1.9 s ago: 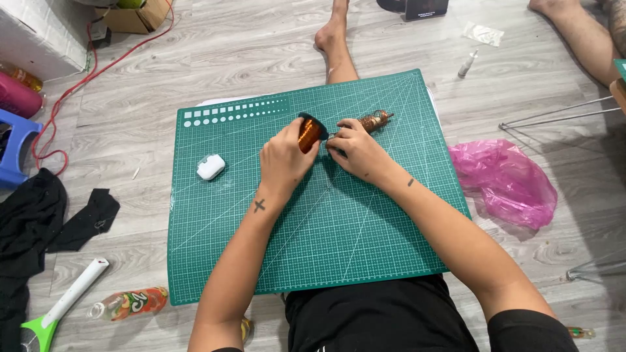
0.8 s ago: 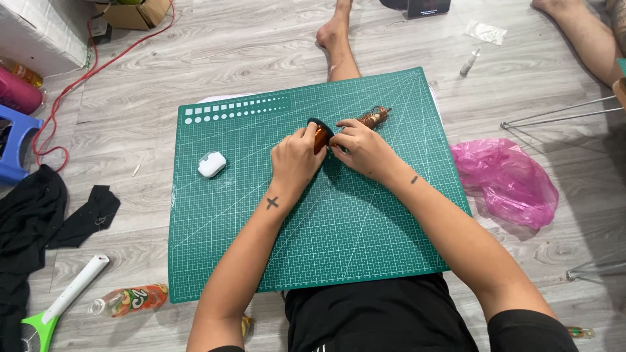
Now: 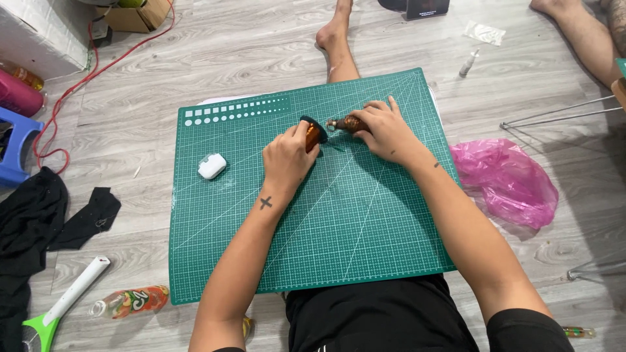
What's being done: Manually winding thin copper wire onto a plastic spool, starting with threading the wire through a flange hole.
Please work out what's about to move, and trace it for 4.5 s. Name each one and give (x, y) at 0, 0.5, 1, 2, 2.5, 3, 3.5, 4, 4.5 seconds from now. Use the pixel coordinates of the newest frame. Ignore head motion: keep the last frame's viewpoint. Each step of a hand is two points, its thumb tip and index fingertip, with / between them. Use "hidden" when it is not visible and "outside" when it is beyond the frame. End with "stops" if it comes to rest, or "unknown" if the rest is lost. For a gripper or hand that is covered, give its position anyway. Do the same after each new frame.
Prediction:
plastic spool of copper wire: (310, 135) (307, 135) (305, 134) (305, 134) (305, 134) (297, 130) (264, 116) (243, 112) (251, 115)
copper-wound rod with ring end: (354, 123) (352, 124) (354, 128) (352, 132) (353, 130) (354, 132) (366, 113) (355, 140) (372, 107)
left hand: (313, 145)/(305, 128) (310, 144)/(300, 126) (309, 143)/(299, 126) (309, 143)/(298, 126) (310, 144)/(299, 126) (302, 140)/(289, 124) (275, 122)/(257, 108) (255, 117)/(236, 105) (263, 120)/(243, 107)
right hand: (355, 135)/(352, 113) (353, 133)/(342, 113) (352, 137)/(349, 120) (347, 139)/(342, 126) (348, 138)/(345, 121) (342, 145)/(346, 127) (353, 121)/(361, 111) (357, 148)/(352, 132) (359, 108)/(370, 102)

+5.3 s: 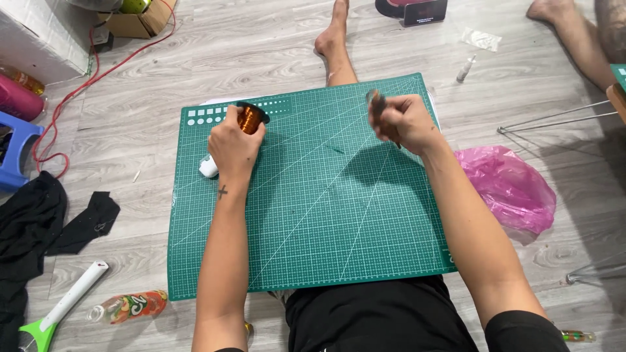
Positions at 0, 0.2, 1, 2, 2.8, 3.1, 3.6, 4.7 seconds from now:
plastic spool of copper wire: (249, 119) (238, 118) (229, 116) (228, 117) (221, 119) (201, 118) (201, 118) (185, 119)
copper-wound rod with ring end: (381, 113) (377, 143) (385, 104) (393, 105) (393, 127) (373, 147) (395, 96) (393, 93)
left hand: (261, 125)/(242, 112) (250, 124)/(230, 112) (242, 118)/(220, 109) (240, 120)/(218, 109) (235, 121)/(210, 111) (217, 118)/(191, 112) (217, 118)/(193, 113) (200, 119)/(174, 115)
right hand: (380, 114)/(374, 116) (365, 155)/(360, 145) (367, 109)/(380, 100) (395, 88)/(387, 92) (391, 129)/(377, 123) (377, 157)/(369, 145) (387, 100)/(389, 90) (387, 100)/(397, 88)

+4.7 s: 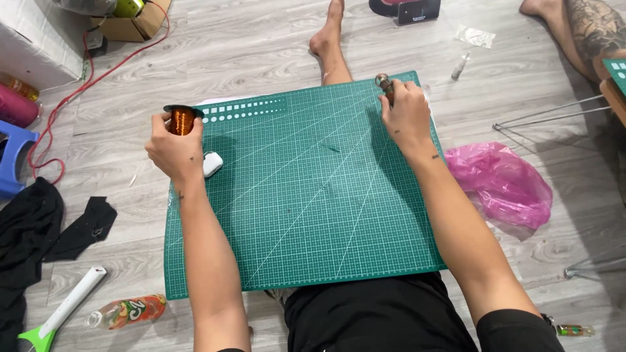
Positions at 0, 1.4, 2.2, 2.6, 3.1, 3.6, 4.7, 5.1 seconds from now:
plastic spool of copper wire: (182, 120) (81, 116) (288, 129) (315, 168) (288, 140) (297, 151) (295, 150) (288, 136)
copper-wound rod with ring end: (389, 92) (374, 139) (395, 150) stops
left hand: (197, 120)/(171, 116) (112, 101)/(59, 92) (297, 134)/(282, 116) (324, 180)/(322, 153) (308, 152)/(290, 125) (308, 166)/(303, 136) (310, 170)/(304, 131) (305, 146)/(291, 122)
right hand: (383, 99)/(393, 87) (375, 150)/(379, 126) (319, 162)/(307, 166) (344, 126)/(337, 132) (322, 159)/(310, 160) (329, 150)/(320, 148) (325, 151)/(306, 151) (318, 153)/(316, 162)

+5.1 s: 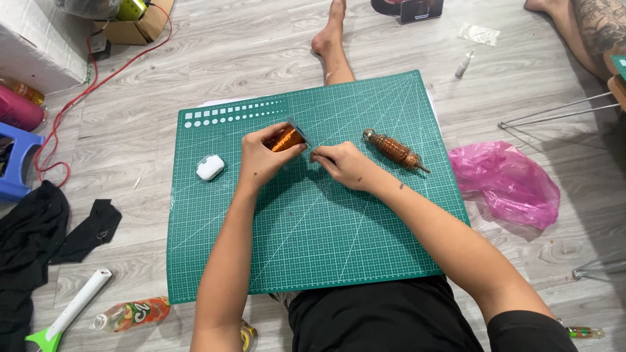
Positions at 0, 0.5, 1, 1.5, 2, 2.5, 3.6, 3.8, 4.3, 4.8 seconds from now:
plastic spool of copper wire: (287, 139) (292, 140) (310, 155) (325, 179) (320, 173) (317, 153) (305, 141) (306, 141) (328, 130) (308, 72)
copper-wound rod with ring end: (393, 150) (393, 150) (393, 150) (393, 150) (393, 150) (393, 150) (367, 143) (366, 143) (358, 149) (358, 146)
left hand: (304, 149)/(289, 125) (301, 151)/(289, 126) (311, 169)/(312, 140) (331, 199)/(331, 166) (331, 192)/(334, 158) (325, 162)/(326, 137) (316, 144)/(309, 123) (316, 146)/(309, 123) (344, 143)/(335, 111) (331, 89)/(313, 44)
right hand: (317, 156)/(315, 164) (319, 152)/(316, 151) (326, 151)/(321, 151) (340, 156)/(334, 159) (341, 148)/(328, 154) (342, 139)/(326, 141) (361, 153)/(360, 136) (362, 149)/(358, 129) (360, 164)/(356, 144) (355, 159)/(346, 140)

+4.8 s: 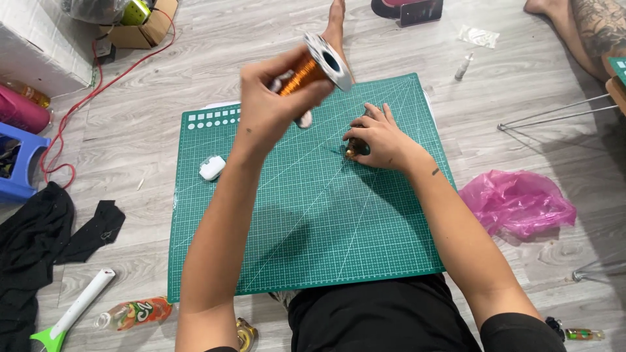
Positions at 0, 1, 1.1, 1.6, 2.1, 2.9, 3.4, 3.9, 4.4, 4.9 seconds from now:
plastic spool of copper wire: (307, 73) (203, 14) (197, 5) (238, 70) (262, 109) (303, 131) (301, 133) (329, 154) (336, 165) (303, 135)
copper-wound rod with ring end: (358, 146) (346, 144) (346, 146) (348, 147) (353, 164) stops
left hand: (329, 90)/(312, 45) outside outside (203, 9)/outside (275, 119)/(274, 86) (316, 135)/(306, 115) (317, 144)/(303, 120) (332, 163)/(334, 137) (345, 175)/(347, 150) (324, 139)/(303, 115)
right hand: (356, 159)/(346, 140) (355, 157)/(347, 134) (354, 158)/(348, 135) (357, 160)/(347, 131) (395, 101)/(402, 56) (332, 145)/(327, 143) (336, 143)/(332, 140) (346, 134)/(339, 130) (349, 128)/(345, 127) (337, 137)/(329, 138)

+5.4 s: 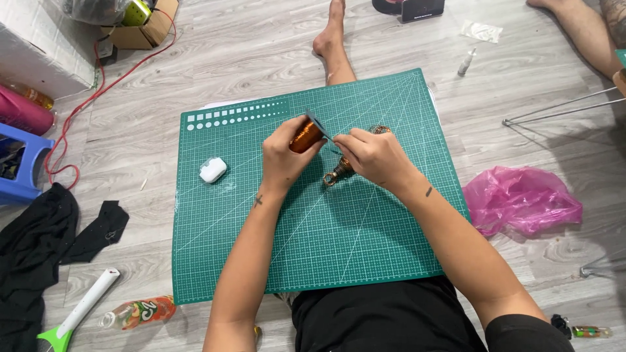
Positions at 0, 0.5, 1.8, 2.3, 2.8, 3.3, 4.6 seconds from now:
plastic spool of copper wire: (306, 135) (335, 152) (305, 140) (309, 138) (329, 152) (344, 173) (323, 153)
left hand: (324, 140)/(307, 116) (339, 155)/(339, 134) (325, 149)/(305, 122) (331, 145)/(310, 117) (336, 160)/(337, 137) (353, 176)/(355, 160) (343, 167)/(331, 135)
right hand: (340, 138)/(336, 137) (352, 127)/(350, 127) (344, 142)/(341, 143) (340, 149)/(338, 151) (340, 154)/(342, 156) (362, 148)/(346, 149) (348, 146)/(340, 145)

